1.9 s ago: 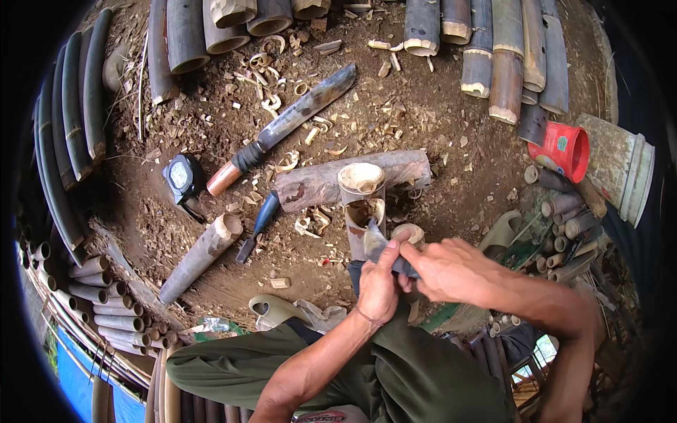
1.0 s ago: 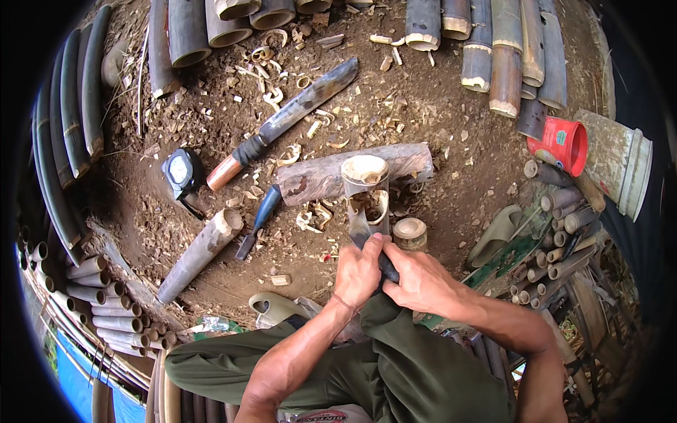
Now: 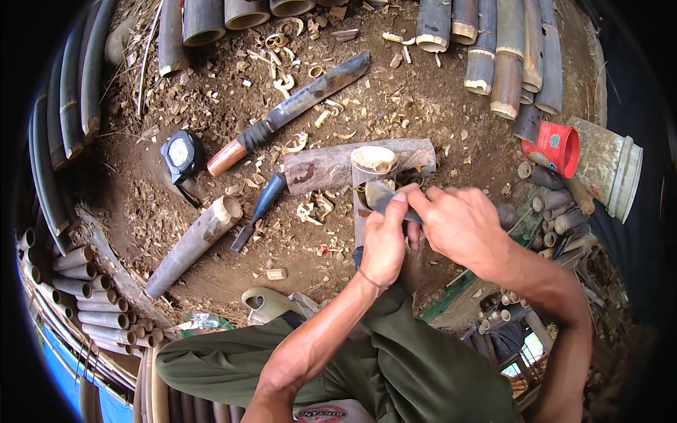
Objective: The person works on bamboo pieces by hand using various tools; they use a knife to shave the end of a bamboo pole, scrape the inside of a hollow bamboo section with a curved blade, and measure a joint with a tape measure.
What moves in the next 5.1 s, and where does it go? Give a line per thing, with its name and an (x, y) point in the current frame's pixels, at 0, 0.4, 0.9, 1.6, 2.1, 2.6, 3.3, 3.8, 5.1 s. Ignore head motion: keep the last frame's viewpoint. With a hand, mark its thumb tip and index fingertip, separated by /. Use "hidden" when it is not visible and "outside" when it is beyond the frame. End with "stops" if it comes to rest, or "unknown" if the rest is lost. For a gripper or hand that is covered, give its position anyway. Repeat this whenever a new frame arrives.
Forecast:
curved-blade carving knife: (400, 206) (375, 224) (339, 249) (339, 248) (342, 251) (356, 256) (389, 242) (332, 218) (414, 226)
left hand: (398, 192)/(419, 192) (407, 241)/(415, 230) (293, 275)/(303, 249) (294, 278)/(307, 245) (295, 282)/(307, 249) (308, 290)/(325, 250) (398, 286)/(382, 257) (284, 239)/(287, 217) (409, 209)/(426, 218)
right hand: (423, 224)/(421, 200) (399, 224)/(412, 212) (357, 235)/(337, 232) (358, 239)/(340, 237) (361, 240)/(342, 236) (372, 246)/(355, 242) (386, 232)/(383, 233) (352, 208)/(332, 200) (441, 230)/(437, 218)

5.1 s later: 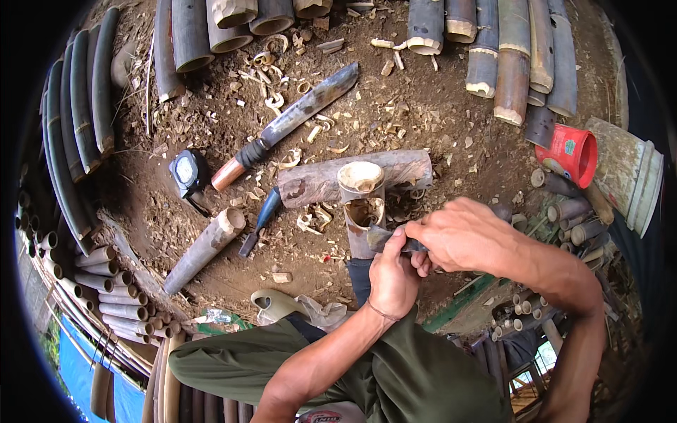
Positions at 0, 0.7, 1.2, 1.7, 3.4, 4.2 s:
curved-blade carving knife: (404, 242) (359, 252) (334, 270) (401, 272) (459, 252) (459, 252)
grey bamboo pole with a tapered end: (204, 250) (204, 250) (204, 250) (204, 250) outside outside
green bamboo mallet: (412, 260) (412, 260) (412, 260) hidden (484, 362) hidden
left hand: (398, 226)/(415, 235) (370, 233)/(345, 250) (285, 297)/(283, 273) (395, 323)/(385, 276) unknown
right hand: (431, 248)/(429, 235) (349, 273)/(357, 248) (351, 260)/(325, 258) (384, 276)/(385, 275) (457, 368)/(494, 325) unknown

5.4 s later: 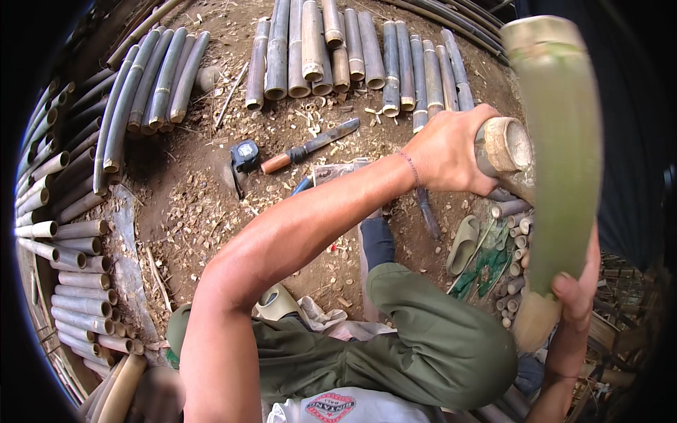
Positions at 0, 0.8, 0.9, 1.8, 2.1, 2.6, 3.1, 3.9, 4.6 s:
curved-blade carving knife: (427, 214) (427, 214) (427, 214) (433, 198) (407, 222) (430, 196) (442, 226) (451, 224) hidden
bamboo pole with a carved side hole: (366, 241) (366, 241) (366, 241) (366, 241) (366, 241) (366, 241) (366, 241) (349, 219) (346, 224)
grey bamboo pole with a tapered end: (481, 150) (473, 143) (470, 145) (460, 143) (445, 136) (432, 132) (427, 157) (444, 171) (427, 174)
green bamboo mallet: (561, 180) (559, 201) (574, 202) (402, 238) stops
left hand: (497, 184)/(500, 125) (493, 183)/(494, 125) (490, 184)/(490, 125) (504, 180)/(491, 113) (499, 175)/(487, 105) (493, 174)/(482, 112) (479, 157)/(460, 99) (376, 224)/(345, 208) (371, 222)/(333, 209)
right hand: (569, 281)/(569, 202) (558, 297)/(551, 224) (552, 299)/(545, 227) (419, 216)/(429, 198) (403, 237)/(396, 213) (417, 208)/(414, 196) (428, 232)/(443, 213) (423, 185)/(418, 181) (429, 111)/(431, 116)

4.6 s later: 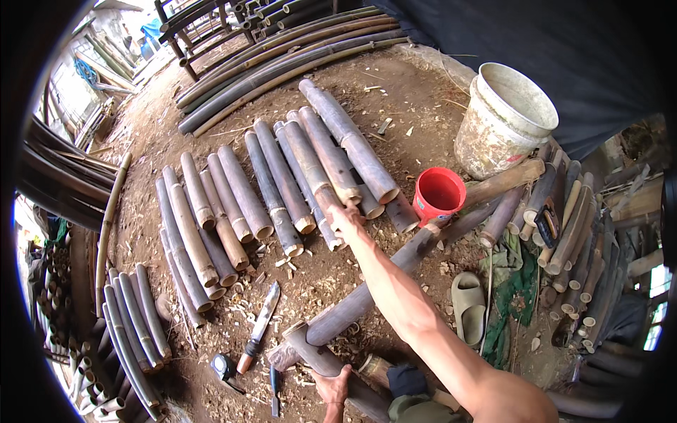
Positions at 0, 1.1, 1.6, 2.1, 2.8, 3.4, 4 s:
grey bamboo pole with a tapered end: (372, 288) (364, 286) (356, 287) stops
tape measure with green tape: (222, 366) (222, 366) (222, 366) (222, 366) (321, 374) (332, 390) (248, 392)
left hand: (350, 365)/(316, 367) (352, 362)/(336, 356) (318, 358)/(305, 355) (244, 364)/(221, 343) (305, 388)/(299, 369) (342, 398)/(329, 384) (274, 410)/(251, 394)
right hand: (332, 212)/(345, 205) (422, 339)/(425, 320) (356, 359)/(358, 337) (406, 351)/(400, 333) (325, 397)/(321, 374) (386, 398)/(377, 381) (331, 374)/(339, 340)

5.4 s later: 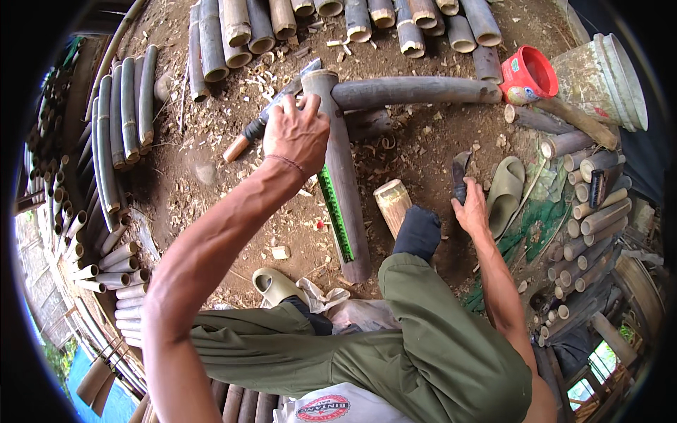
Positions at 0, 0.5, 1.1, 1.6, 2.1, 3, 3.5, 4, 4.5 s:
curved-blade carving knife: (460, 188) (460, 189) (465, 186) (350, 74) (347, 100) (352, 88) (406, 104) (388, 165) (418, 158)
tape measure with green tape: (301, 118) (308, 174) (297, 105) (310, 133) (317, 150) (310, 114) (314, 100) (311, 103) (308, 103)
left hand: (303, 143)/(310, 123) (320, 193)/(327, 163) (312, 148)/(316, 101) (318, 161)/(323, 115) (326, 164)/(321, 142) (319, 160)/(329, 91) (322, 144)/(335, 84) (319, 146)/(331, 84) (320, 146)/(329, 86)
right hand: (454, 201)/(465, 178) (455, 199)/(466, 176) (454, 182)/(463, 159) (320, 61)/(328, 56) (326, 94)/(327, 83) (332, 84)/(332, 81) (389, 110)/(383, 101) (372, 164)/(374, 156) (413, 164)/(416, 157)

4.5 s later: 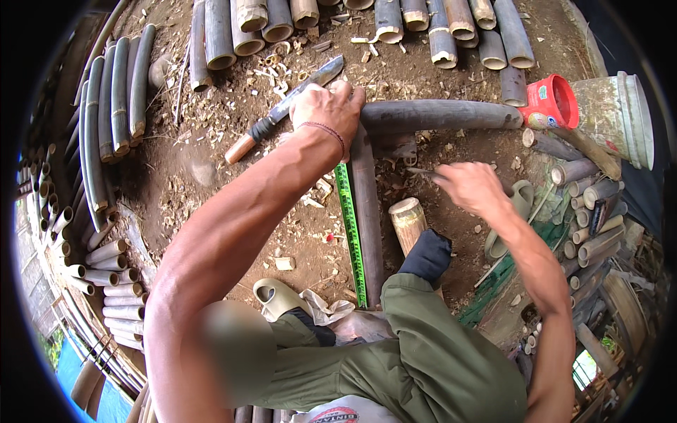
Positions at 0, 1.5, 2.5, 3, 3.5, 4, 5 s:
curved-blade carving knife: (439, 177) (418, 254) (407, 262) (477, 195) (482, 206) stops
bamboo pole with a carved side hole: (365, 196) (365, 196) (365, 196) (365, 196) (365, 196) (356, 194) (351, 206)
grey bamboo pole with a tapered end: (442, 114) (442, 114) (442, 114) (442, 114) (442, 114) (442, 114) (467, 126)
tape measure with green tape: (332, 106) (334, 112) (337, 117) (266, 173) (242, 253) (296, 239) (296, 239)
left hand: (344, 157)/(360, 90) (344, 150)/(350, 101) (345, 147)/(353, 105) (270, 208)/(263, 173) (253, 267)/(237, 252) (376, 206)/(333, 184) (367, 227)/(340, 195)
right hand: (439, 185)/(440, 178) (420, 263)/(410, 247) (412, 265)/(406, 253) (476, 207)/(489, 181) (438, 277)/(448, 261) (425, 308)/(431, 295) (526, 153)/(527, 163)

